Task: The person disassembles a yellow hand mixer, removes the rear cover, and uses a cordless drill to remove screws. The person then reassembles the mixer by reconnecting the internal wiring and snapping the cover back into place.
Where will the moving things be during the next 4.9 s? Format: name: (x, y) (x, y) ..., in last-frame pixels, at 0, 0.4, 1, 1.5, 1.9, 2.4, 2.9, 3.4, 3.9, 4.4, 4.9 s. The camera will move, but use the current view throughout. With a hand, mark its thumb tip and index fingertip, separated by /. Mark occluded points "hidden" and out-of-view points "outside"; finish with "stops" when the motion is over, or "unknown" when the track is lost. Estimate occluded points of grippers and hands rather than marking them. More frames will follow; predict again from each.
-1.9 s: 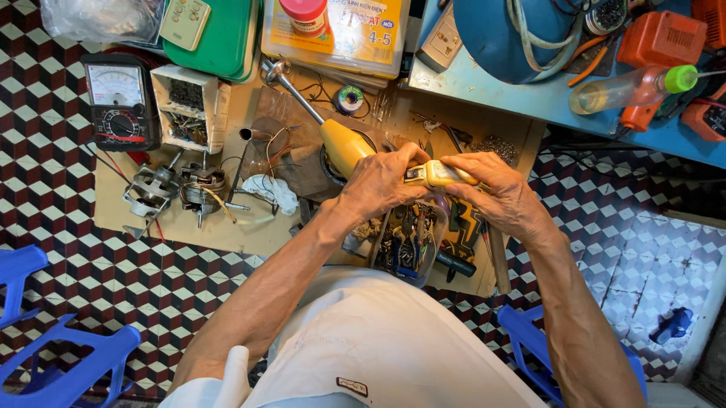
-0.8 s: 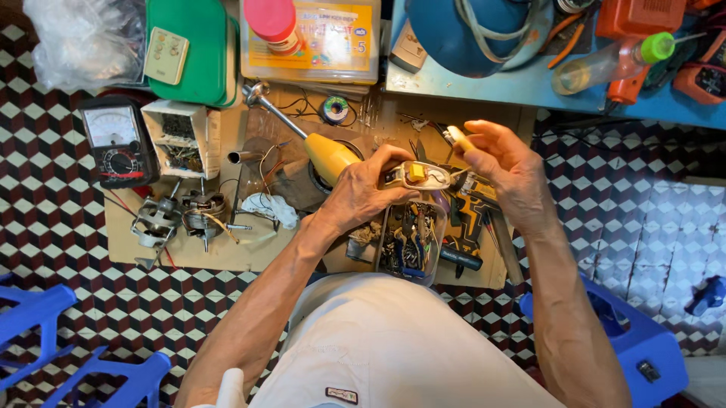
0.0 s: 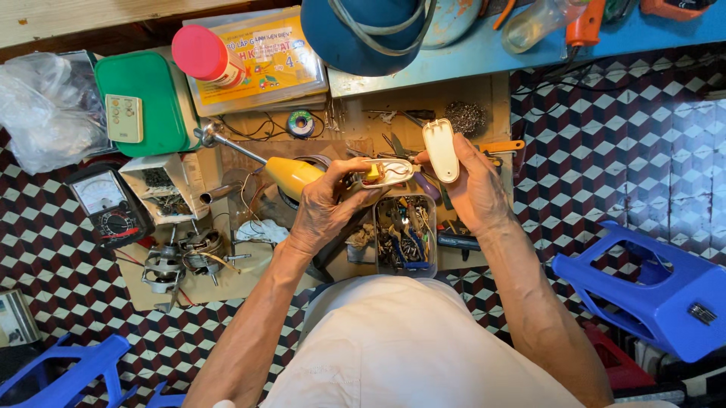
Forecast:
yellow hand mixer: (304, 180) (305, 180) (308, 176) (308, 167) (309, 168) (314, 168) (313, 165) (307, 166) stops
cream plastic mixer cover: (441, 151) (435, 152) (427, 156) (428, 155) (430, 156) (435, 164) (436, 165) (432, 163) (398, 164) (394, 170) (397, 170)
left hand: (371, 193)/(366, 164) (373, 193)/(365, 166) (372, 195)/(359, 162) (369, 193)/(356, 158) (370, 192)/(356, 159) (375, 188)/(365, 149) (380, 185)/(363, 142) (379, 185)/(363, 150) (387, 189)/(364, 154) (389, 190)/(369, 155) (387, 195)/(377, 159)
right hand: (462, 137)/(435, 137) (454, 137)/(428, 137) (441, 147)/(425, 137) (441, 153)/(427, 136) (445, 151)/(429, 139) (448, 157)/(433, 148) (449, 161)/(435, 151) (439, 162)/(430, 150) (392, 178)/(397, 144) (395, 187)/(394, 153) (400, 189)/(393, 157)

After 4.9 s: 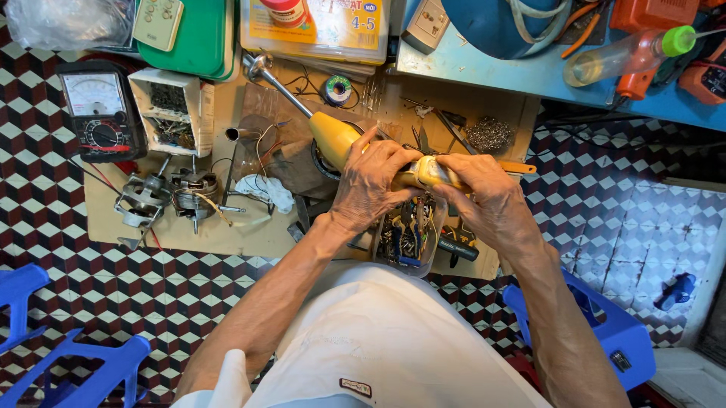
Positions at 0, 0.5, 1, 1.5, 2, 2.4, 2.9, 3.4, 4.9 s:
yellow hand mixer: (343, 144) (343, 145) (345, 146) (344, 149) (352, 151) (355, 153) (351, 150) (352, 152) (360, 154)
cream plastic mixer cover: (439, 172) (436, 178) (437, 175) (447, 156) (454, 138) (446, 133) (483, 181) (462, 221) (438, 230)
left hand: (414, 194)/(418, 155) (416, 196)/(424, 158) (421, 198)/(427, 155) (430, 184)/(425, 143) (438, 167)/(426, 129) (435, 169)/(428, 128) (418, 181)/(426, 142) (413, 185)/(421, 158) (415, 196)/(423, 161)
right hand: (436, 191)/(440, 158) (436, 198)/(437, 166) (439, 193)/(439, 163) (444, 165)/(439, 148) (464, 136)/(460, 120) (457, 128)/(453, 123) (491, 167)/(483, 166) (456, 177)/(442, 176) (428, 183)/(426, 180)

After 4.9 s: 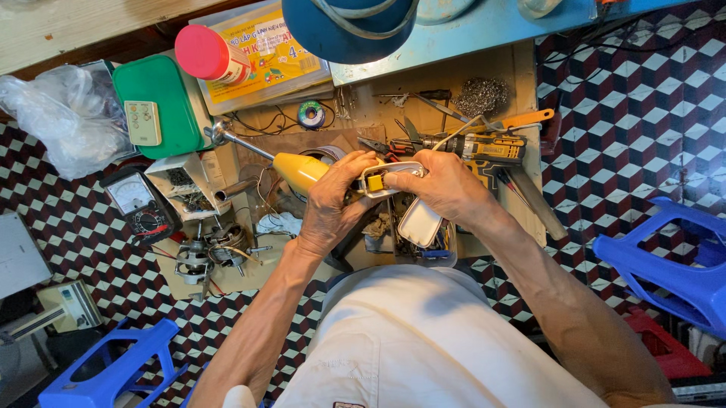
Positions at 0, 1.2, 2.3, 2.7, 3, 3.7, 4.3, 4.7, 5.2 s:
cream plastic mixer cover: (421, 222) (443, 159) (423, 145) (411, 154) (407, 165) (401, 169) (396, 173) (396, 181) (392, 182)
left hand: (382, 197)/(373, 162) (381, 198)/(382, 178) (382, 198)/(377, 167) (380, 195)/(376, 162) (383, 192)/(369, 154) (382, 197)/(368, 156) (382, 195)/(370, 154) (387, 200)/(372, 156) (390, 201)/(376, 157)
right hand: (392, 179)/(398, 175) (450, 138)/(436, 148) (446, 134)/(425, 130) (434, 162)/(420, 146) (424, 175)/(412, 153) (419, 184)/(406, 161) (413, 188)/(397, 167) (410, 201)/(392, 176) (411, 199)/(393, 177)

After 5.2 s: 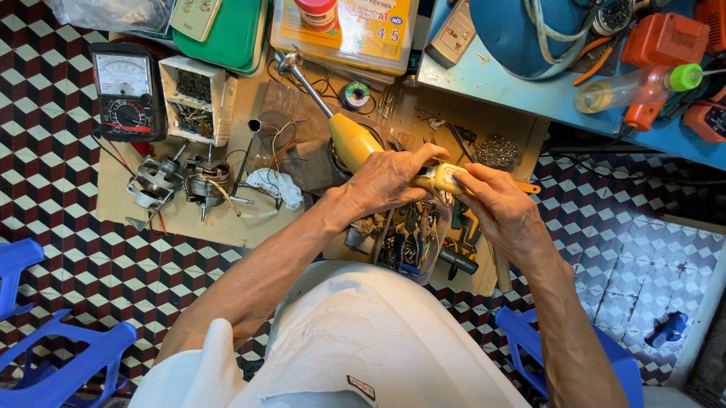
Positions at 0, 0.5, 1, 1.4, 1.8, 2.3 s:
yellow hand mixer: (360, 145) (360, 145) (359, 142) (362, 137) (364, 139) (382, 144)
cream plastic mixer cover: (453, 179) (450, 182) (454, 167) (460, 131) (466, 119) (450, 128)
left hand: (431, 196)/(443, 152) (429, 196)/(445, 157) (439, 190)/(449, 149) (446, 158)/(450, 127) (437, 147)/(440, 124) (432, 152)/(435, 129)
right hand: (462, 200)/(457, 174) (458, 205)/(452, 179) (466, 184)/(461, 160) (469, 134)/(470, 121) (481, 134)/(500, 113) (445, 163)/(437, 130)

